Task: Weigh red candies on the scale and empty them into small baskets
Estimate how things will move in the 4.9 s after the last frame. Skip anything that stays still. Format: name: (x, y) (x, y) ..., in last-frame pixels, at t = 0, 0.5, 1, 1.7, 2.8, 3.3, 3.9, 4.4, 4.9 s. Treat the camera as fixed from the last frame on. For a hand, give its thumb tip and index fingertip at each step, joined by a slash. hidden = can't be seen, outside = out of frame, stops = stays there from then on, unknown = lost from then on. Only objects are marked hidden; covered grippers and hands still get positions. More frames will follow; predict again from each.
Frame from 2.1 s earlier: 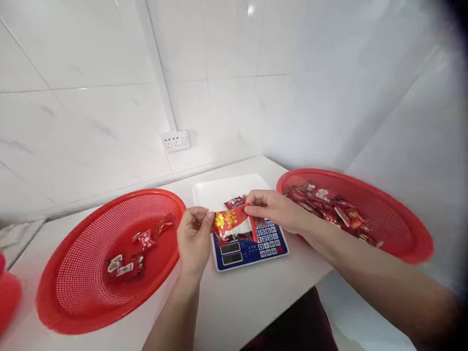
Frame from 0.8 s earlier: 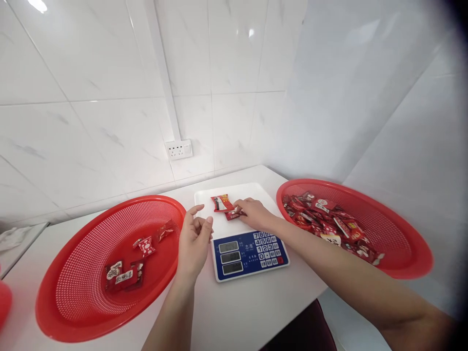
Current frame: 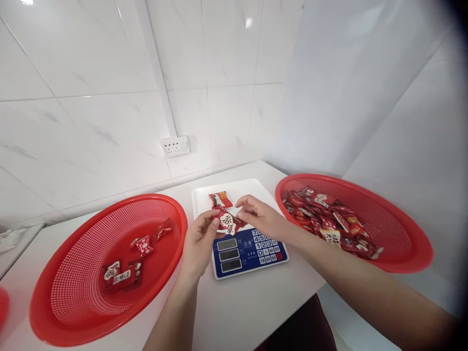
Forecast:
red candy with white label: (228, 222) (220, 222) (225, 225) hidden (234, 223) (238, 212) (238, 207) stops
pink-red candy with gold edges: hidden (248, 209) (239, 216) (236, 229) (250, 200) stops
left hand: (219, 218)/(220, 213) (213, 215)/(212, 212) (223, 220)/(225, 216) (229, 224)/(239, 216) (230, 228)/(225, 209) (227, 226)/(226, 212) (228, 224)/(221, 213) (232, 226)/(225, 214) (233, 226)/(226, 215)
right hand: (238, 211)/(236, 208) (246, 214)/(240, 204) (245, 213)/(239, 204) (250, 233)/(238, 224) (238, 221)/(235, 208) (240, 209)/(231, 202) (261, 200)/(256, 192) (336, 230)/(328, 228) (332, 227)/(324, 215)

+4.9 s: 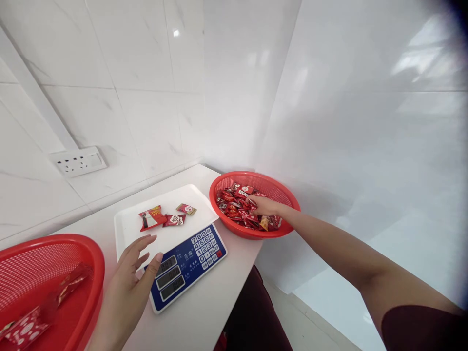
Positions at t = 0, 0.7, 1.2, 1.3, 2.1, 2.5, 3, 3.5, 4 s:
square red packet with white figure: hidden (177, 250) (145, 251) (145, 244) (138, 260) (147, 254) (167, 239) (159, 239) (153, 234)
red candy with white dots: hidden (184, 263) (155, 252) (153, 251) (164, 262) (170, 268) (124, 250) (120, 250) (140, 254)
small orange-red candy: hidden (186, 278) (155, 277) (150, 277) (128, 295) (115, 295) (99, 295) (81, 302) (108, 300)
left hand: (159, 250)/(154, 237) (174, 268)/(180, 233) (161, 252)/(158, 233) (158, 250)/(153, 233) (146, 246)/(159, 258) (165, 252)/(172, 250) (123, 249)/(124, 236) (115, 251)/(113, 256) (136, 248)/(139, 248)
right hand: (253, 215)/(247, 206) (185, 255)/(180, 224) (163, 241)/(158, 216) (167, 235)/(161, 216) (182, 260)/(155, 262) (173, 247)/(174, 247) (183, 230)/(179, 232) (166, 249)/(157, 251) (154, 242)/(149, 249)

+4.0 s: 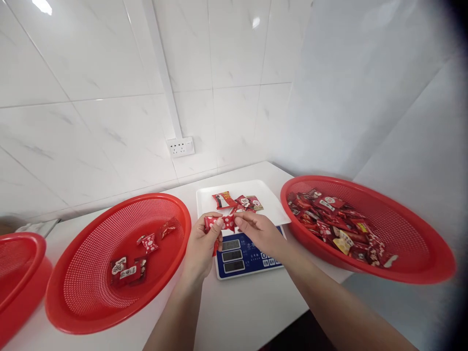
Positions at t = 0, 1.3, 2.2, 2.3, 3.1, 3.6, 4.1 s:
red candy with white dots: (222, 223) (226, 217) (227, 223) (228, 222) hidden hidden (234, 214)
small orange-red candy: (216, 245) (201, 237) (231, 237) (231, 236) (218, 221) (220, 213) (220, 213)
left hand: (222, 218)/(221, 219) (204, 225)/(194, 209) (227, 224)/(218, 215) (227, 224)/(218, 214) (210, 217)/(206, 209) (213, 218)/(210, 211) (213, 216)/(210, 210)
right hand: (234, 219)/(226, 223) (231, 222)/(228, 217) (233, 234)/(236, 237) (234, 234)/(236, 236) (222, 226)/(218, 224) (220, 230)/(217, 221) (237, 213)/(233, 203)

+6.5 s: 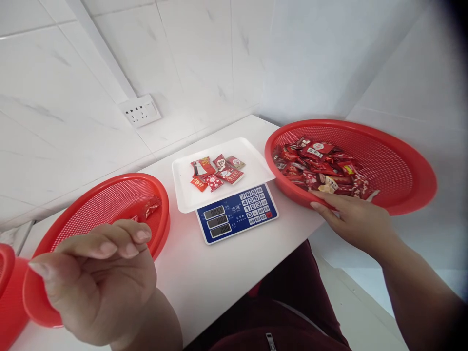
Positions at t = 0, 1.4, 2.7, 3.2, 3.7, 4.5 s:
left hand: (66, 243)/(115, 253) (84, 233)/(135, 239) (202, 194)/(203, 184) (233, 170)/(223, 157) (241, 174)/(230, 158) (131, 198)/(126, 189)
right hand: (315, 202)/(313, 193) (314, 203)/(314, 195) (282, 194)/(279, 176) (275, 193)/(268, 173) (275, 195)/(268, 175) (277, 194)/(268, 178)

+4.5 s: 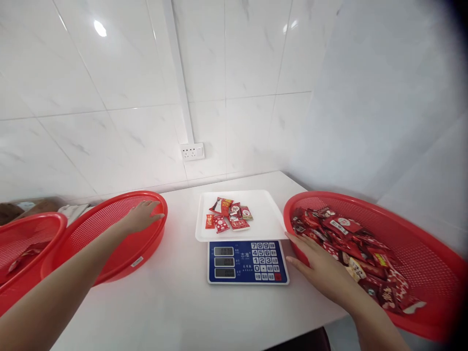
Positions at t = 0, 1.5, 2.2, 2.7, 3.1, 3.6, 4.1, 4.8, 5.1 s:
pink-red candy with gold edges: (246, 213) (246, 213) (246, 213) (246, 213) (246, 213) (246, 213) (257, 218) (202, 224) (178, 226)
red candy with white dots: (221, 224) (220, 224) (153, 229) stops
red plastic basket with sticker: (106, 239) (106, 239) (106, 239) (106, 239) (106, 239) (106, 239) (106, 239) (121, 230) (129, 226)
left hand: (167, 211)/(165, 202) (222, 219)/(219, 214) (213, 217)/(223, 202) (230, 212)/(232, 205) unknown
right hand: (290, 255)/(285, 235) (292, 253)/(287, 235) (292, 254)/(288, 236) (292, 254)/(287, 235) (292, 255)/(287, 236) (293, 255)/(286, 235) (293, 255)/(287, 235) (292, 255)/(286, 237) (300, 250)/(295, 225)

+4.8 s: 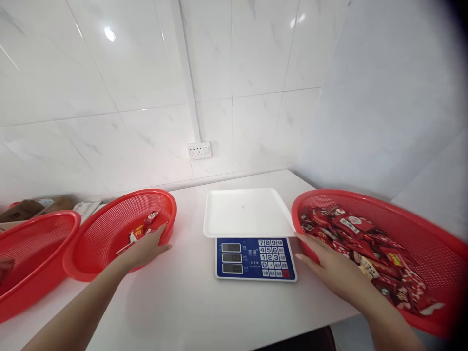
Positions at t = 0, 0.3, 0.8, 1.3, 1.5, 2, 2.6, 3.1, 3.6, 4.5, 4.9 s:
pink-red candy with gold edges: (202, 221) (180, 223) (156, 226) stops
red plastic basket with sticker: (132, 227) (140, 222) (153, 214) stops
small orange-red candy: hidden hidden hidden hidden hidden hidden hidden hidden (253, 211) (206, 211) (196, 207)
handful of red and cream candies: hidden hidden hidden hidden hidden hidden hidden (338, 220) (268, 219) (253, 213) (256, 205)
right hand: (300, 252)/(294, 235) (309, 247)/(304, 222) (338, 267)/(326, 231) (351, 235)/(341, 235) (341, 228)/(335, 226) (311, 245)/(300, 227) (315, 242)/(316, 238) (329, 222)/(326, 220) (251, 205)/(249, 205) (232, 199)/(238, 204) (242, 193)/(246, 196)

